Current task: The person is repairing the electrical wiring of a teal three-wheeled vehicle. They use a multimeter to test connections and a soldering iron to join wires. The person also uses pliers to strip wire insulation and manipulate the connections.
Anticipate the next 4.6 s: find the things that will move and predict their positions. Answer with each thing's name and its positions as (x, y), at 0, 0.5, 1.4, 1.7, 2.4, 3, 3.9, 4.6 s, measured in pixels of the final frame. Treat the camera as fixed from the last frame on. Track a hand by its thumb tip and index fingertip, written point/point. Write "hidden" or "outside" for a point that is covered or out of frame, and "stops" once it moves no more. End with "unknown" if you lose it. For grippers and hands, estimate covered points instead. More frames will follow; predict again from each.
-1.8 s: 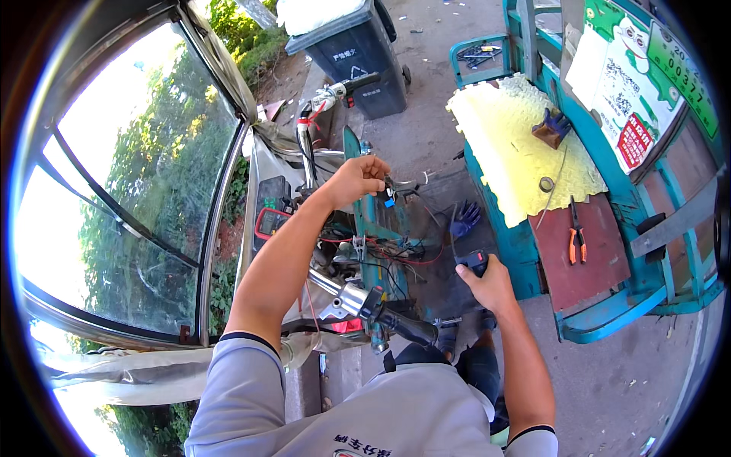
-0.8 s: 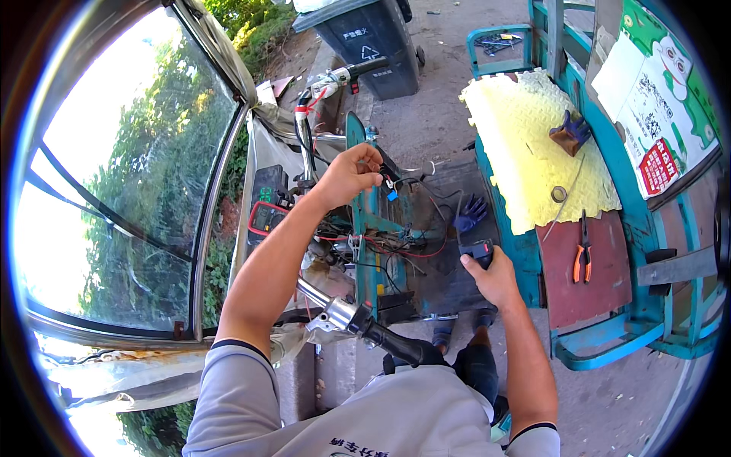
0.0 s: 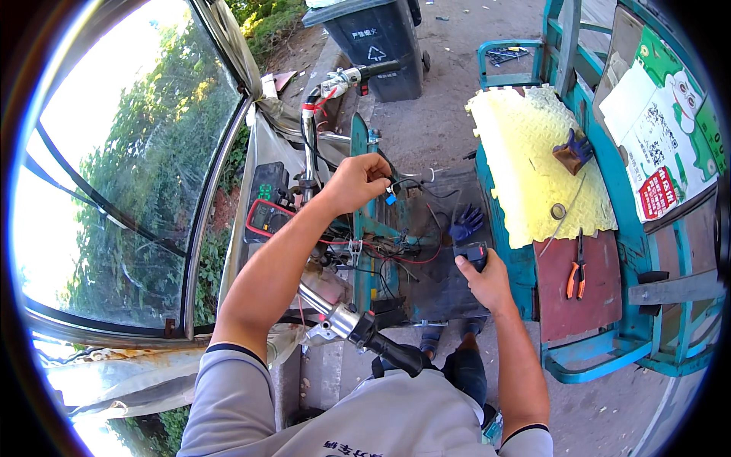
black throttle grip with cable: (474, 257) (480, 248) (486, 242) (479, 238) (480, 281) (480, 306) (507, 245) (499, 246)
wire bundle with white and blue connectors: (391, 189) (397, 183) (400, 186) (387, 190) (390, 195) (407, 200) (395, 180) (392, 172)
left hand: (385, 183)/(386, 177) (386, 177)/(386, 175) (366, 176)/(362, 179) (360, 172)/(362, 172) (368, 166)/(369, 167) (389, 194)/(388, 190) (380, 189)/(374, 179) (375, 178)/(375, 165)
right hand: (460, 258)/(474, 259) (466, 252)/(478, 250) (473, 243)/(482, 243) (491, 245)/(474, 262) (476, 285)/(466, 294) (462, 312)/(478, 303) (495, 252)/(501, 248) (487, 251)/(491, 248)

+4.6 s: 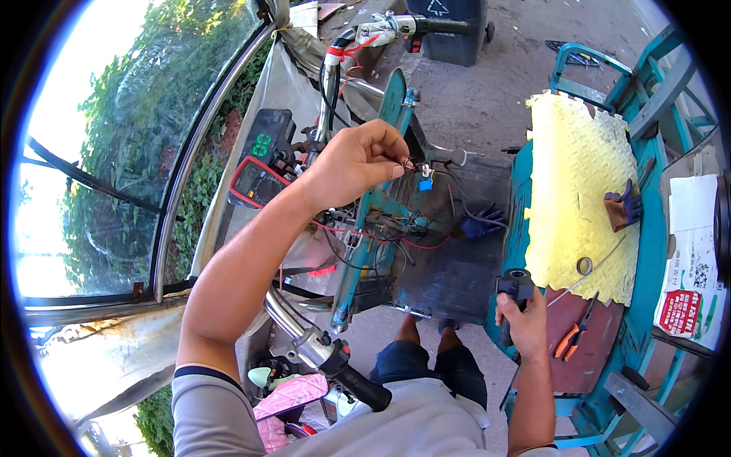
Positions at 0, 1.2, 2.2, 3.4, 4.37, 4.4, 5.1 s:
black throttle grip with cable: (514, 292) (562, 275) (557, 274) (551, 277) (537, 284) (537, 284) (526, 305)
left hand: (399, 172)/(404, 155) (394, 150)/(396, 147) (400, 160)/(405, 145) (404, 156)/(402, 145) (399, 150)/(399, 148) (399, 150)/(399, 147) (392, 148)/(389, 148)
right hand: (499, 295)/(504, 289) (552, 282)/(561, 266) (546, 280)/(554, 267) (541, 285)/(548, 271) (553, 274)/(532, 293) (554, 274)/(532, 293) (503, 308)/(514, 301)

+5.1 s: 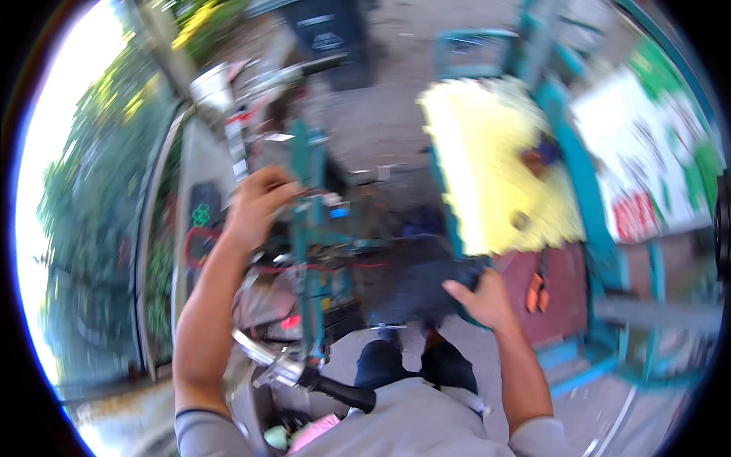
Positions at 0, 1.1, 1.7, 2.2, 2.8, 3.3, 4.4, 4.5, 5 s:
black throttle grip with cable: (468, 275) (417, 346) (434, 338) (462, 294) (470, 273) stops
left hand: (295, 190)/(294, 191) (287, 138)/(290, 138) (294, 173)/(297, 172) (285, 186)/(290, 186) (285, 204)/(295, 191) (292, 200)/(295, 192) (290, 199)/(293, 190) (290, 199)/(293, 191) (286, 191)/(288, 192)
right hand: (447, 286)/(458, 277) (406, 357)/(408, 358) (414, 343)/(432, 338) (443, 302)/(455, 304) (453, 283)/(463, 282) stops

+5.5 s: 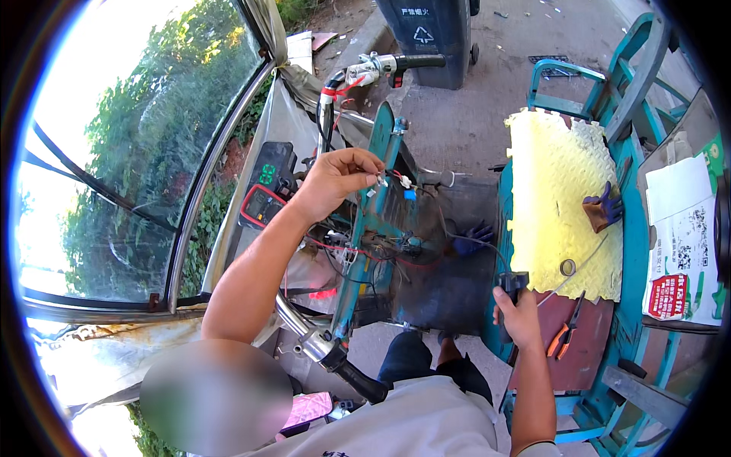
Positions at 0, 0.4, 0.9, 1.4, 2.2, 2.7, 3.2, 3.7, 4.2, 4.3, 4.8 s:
black throttle grip with cable: (511, 289) (482, 252) (477, 250) (473, 266) (443, 323) (437, 331) (434, 347) (447, 335) (449, 324) stops
wire bundle with white and blue connectors: (402, 181) (387, 174) (381, 174) (376, 180) (379, 184) (382, 178) (400, 198) (404, 212) (401, 207) stops
left hand: (373, 180)/(374, 174) (373, 176)/(377, 169) (366, 165)/(367, 161) (358, 166)/(354, 162) (362, 146)/(359, 147) (378, 134)/(378, 136) (391, 167)/(390, 168) (385, 186)/(389, 184) (380, 182)/(384, 179) (380, 183)/(384, 180) (371, 180)/(374, 176)
right hand: (496, 288)/(500, 296) (468, 253)/(470, 265) (464, 252)/(466, 265) (457, 269)/(463, 284) (429, 327)/(428, 330) (436, 343)/(426, 343) (412, 354)/(433, 346) (429, 338)/(443, 341) (434, 331)/(445, 331) stops

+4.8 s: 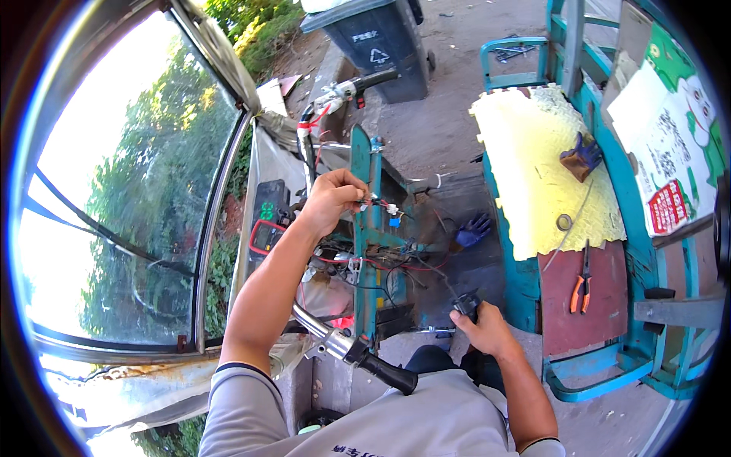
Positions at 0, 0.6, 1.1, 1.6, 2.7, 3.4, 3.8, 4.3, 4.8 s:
black throttle grip with cable: (467, 306) (458, 324) (441, 328) (440, 334) (468, 325) (467, 320) (465, 320) (463, 320) (458, 319)
wire bundle with white and blue connectors: (389, 208) (378, 199) (372, 192) (368, 201) (396, 207) (393, 204) (390, 203) (389, 205) (384, 205)
left hand: (359, 192)/(360, 188) (344, 166)/(340, 165) (347, 152)/(347, 156) (344, 160)/(343, 160) (367, 186)/(369, 182) (362, 188)/(364, 181) stops
right hand: (452, 317)/(463, 316) (437, 335)/(452, 329) (438, 332)/(438, 339) (428, 340)/(435, 343) (452, 331)/(464, 330) (452, 328)/(464, 328) unknown

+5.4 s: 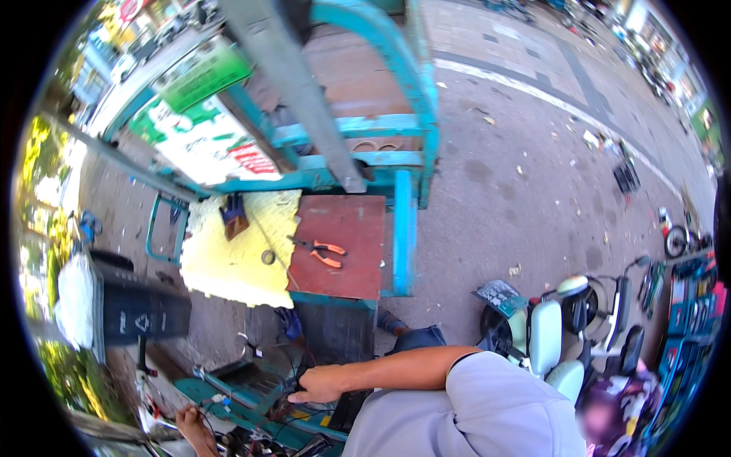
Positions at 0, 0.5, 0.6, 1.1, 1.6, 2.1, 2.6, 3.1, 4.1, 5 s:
black throttle grip with cable: (297, 386) (321, 408) (320, 411) (303, 366) (269, 328) (261, 336) (265, 342) (265, 308) (268, 269) (215, 316)
wire bundle with white and blue connectors: (217, 399) (214, 392) (215, 399) (217, 392) (206, 394) (199, 398) (198, 397) (199, 395) (206, 387) (203, 400)
left hand: (190, 411)/(187, 409) (187, 398)/(186, 394) (187, 406)/(185, 403) (199, 405)/(197, 402) (202, 409)/(197, 406) (199, 408)/(194, 406) (200, 410)/(196, 411) (189, 413)/(189, 413) (198, 407)/(199, 405) (200, 405)/(200, 404)
right hand: (291, 401)/(315, 395) (302, 408)/(323, 398) (308, 419)/(324, 399) (317, 377)/(321, 351) (287, 336)/(277, 325) (276, 343)/(271, 335) (277, 348)/(275, 340) (277, 313)/(266, 299) (282, 268)/(259, 248) (200, 396)/(202, 395)

